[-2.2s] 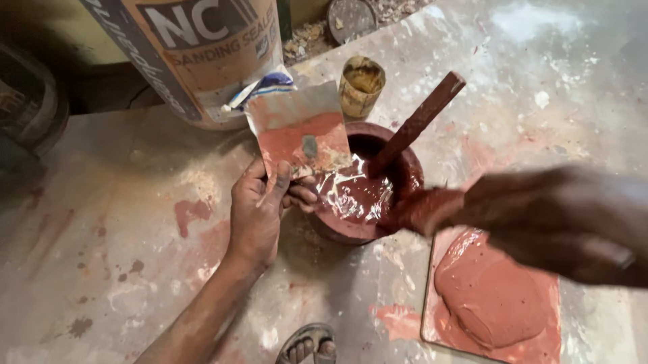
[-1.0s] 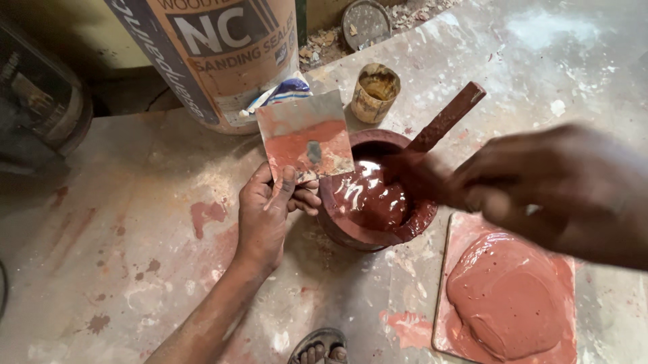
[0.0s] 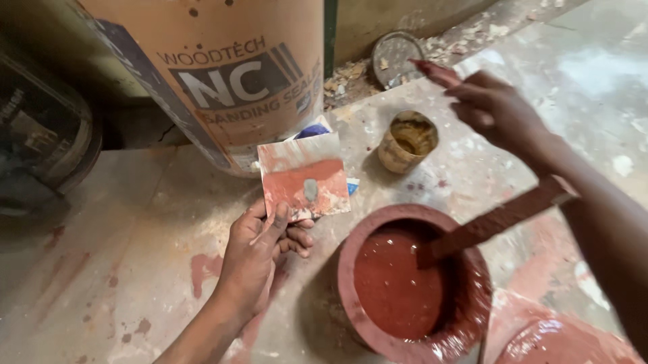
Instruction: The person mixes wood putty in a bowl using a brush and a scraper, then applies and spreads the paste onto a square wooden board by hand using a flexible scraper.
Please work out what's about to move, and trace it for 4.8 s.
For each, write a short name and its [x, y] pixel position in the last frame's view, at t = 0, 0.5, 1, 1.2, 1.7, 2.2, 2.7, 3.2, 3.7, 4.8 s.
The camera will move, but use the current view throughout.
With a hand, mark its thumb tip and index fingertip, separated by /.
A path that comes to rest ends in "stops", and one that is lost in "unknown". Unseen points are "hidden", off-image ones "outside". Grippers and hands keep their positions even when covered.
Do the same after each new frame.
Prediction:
flat metal scraper: [304, 179] [311, 172] [333, 161] [336, 162] [344, 172] [290, 172] [304, 177] [311, 176] [304, 180] [313, 181]
red-stained paintbrush: [440, 76] [433, 44] [416, 61] [417, 68] stops
long wooden stirring stick: [496, 220] [496, 220] [496, 220] [496, 220] [411, 182] [479, 225] [569, 284] [547, 338] outside outside
left hand: [282, 203]/[299, 207] [283, 200]/[300, 200] [308, 190]/[323, 187] [309, 191]/[324, 190] [316, 209]/[332, 209] [273, 217]/[292, 215] [289, 219]/[306, 214] [297, 217]/[313, 212] [291, 220]/[305, 215] [299, 221]/[314, 215]
right hand: [450, 113]/[444, 99] [448, 73]/[439, 62] [472, 85]/[434, 61] [503, 71]/[495, 47] [418, 256]/[421, 179] [475, 201]/[494, 209] [609, 275]/[578, 263] [587, 357]/[552, 323] outside outside/[540, 328]

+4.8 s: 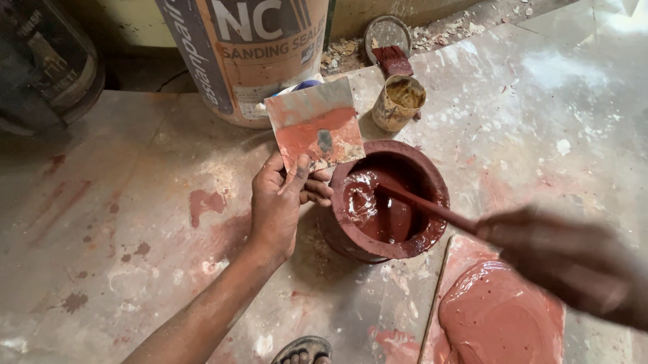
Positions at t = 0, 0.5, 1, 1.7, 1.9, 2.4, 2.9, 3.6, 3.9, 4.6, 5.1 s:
flat metal scraper: [315, 126] [317, 127] [311, 124] [291, 143] [290, 136] [344, 121] [298, 179] [499, 263] [635, 322] [555, 300] outside
long wooden stirring stick: [471, 226] [534, 262] [470, 143] [430, 69] [431, 82] stops
round red-coated pot: [387, 201] [387, 201] [387, 201] [387, 201] [387, 201] [385, 205] [383, 229] [437, 240] stops
left hand: [302, 157]/[313, 157] [304, 157]/[315, 157] [299, 151]/[309, 153] [275, 168]/[286, 168] [277, 162]/[287, 160] [333, 139]/[338, 139] [300, 210]/[326, 202] [486, 294]/[496, 295] outside outside/[429, 347] outside/[427, 345]
right hand: [503, 261]/[479, 239] [576, 317]/[553, 280] unknown

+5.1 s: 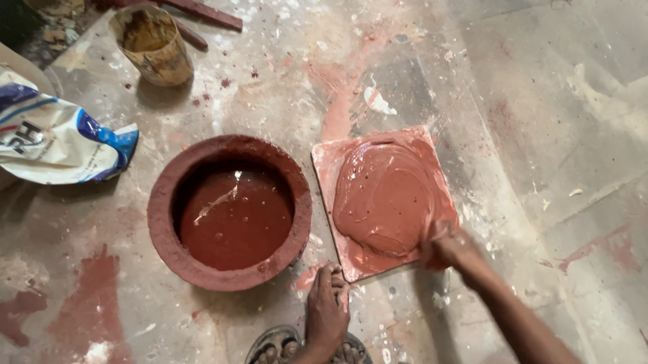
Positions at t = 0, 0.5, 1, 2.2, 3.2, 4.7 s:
flat metal scraper: [429, 241] [420, 202] [385, 267] [412, 233] [411, 241] [405, 232]
right hand: [434, 238]/[427, 247] [427, 210]/[427, 212] [407, 300]/[392, 283] [437, 252]/[413, 236] [426, 264]/[408, 244] [420, 250]/[401, 233]

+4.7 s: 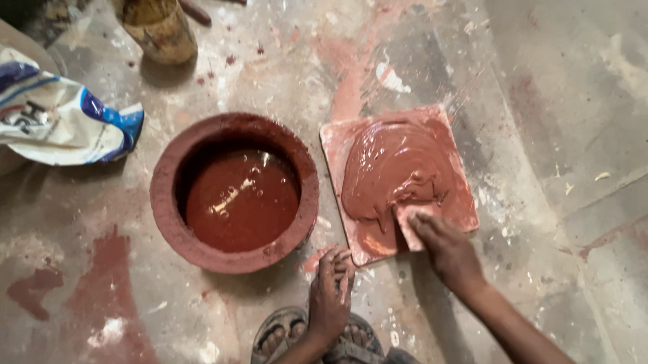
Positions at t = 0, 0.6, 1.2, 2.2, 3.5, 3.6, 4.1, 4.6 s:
flat metal scraper: [415, 220] [469, 214] [366, 183] [463, 208] [423, 246] [424, 239] [437, 231] [515, 194]
right hand: [430, 239]/[410, 222] [475, 216]/[458, 200] [388, 205]/[354, 189] [470, 207]/[464, 186] [451, 267]/[422, 253] [449, 254]/[420, 242] [461, 233]/[432, 224] [509, 209]/[470, 187]

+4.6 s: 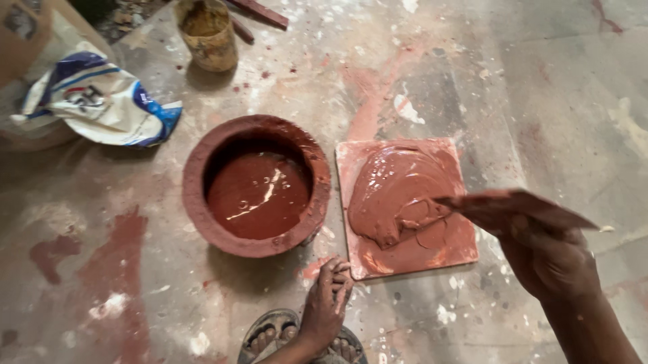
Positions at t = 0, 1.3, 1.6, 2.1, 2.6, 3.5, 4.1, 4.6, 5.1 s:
flat metal scraper: [511, 212] [429, 259] [422, 239] [425, 235] [445, 246] [332, 188] [452, 177] [440, 242] [410, 212]
right hand: [505, 225]/[472, 202] [443, 246]/[421, 241] [439, 260]/[414, 248] [448, 246]/[426, 232] [464, 254]/[437, 242] [346, 198]/[312, 204] [463, 188]/[428, 173] [439, 249]/[436, 249] [428, 228]/[417, 221]

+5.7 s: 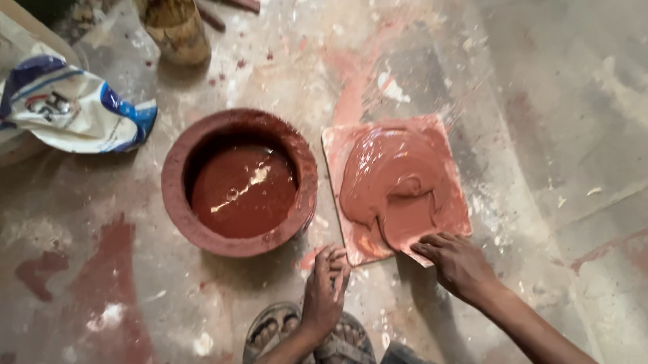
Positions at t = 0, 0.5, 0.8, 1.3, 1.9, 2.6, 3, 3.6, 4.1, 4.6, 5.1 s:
flat metal scraper: [413, 231] [468, 204] [478, 189] [331, 196] [438, 194] [419, 242] [422, 254] [410, 242] [486, 205] [426, 225] [410, 237]
right hand: [436, 252]/[415, 240] [474, 211]/[457, 197] [474, 197]/[439, 183] [353, 205]/[310, 208] [468, 194]/[439, 183] [429, 242]/[411, 234] [446, 261]/[427, 243] [432, 251]/[410, 235] [501, 218]/[489, 203] [441, 245]/[422, 226] [433, 238]/[409, 233]

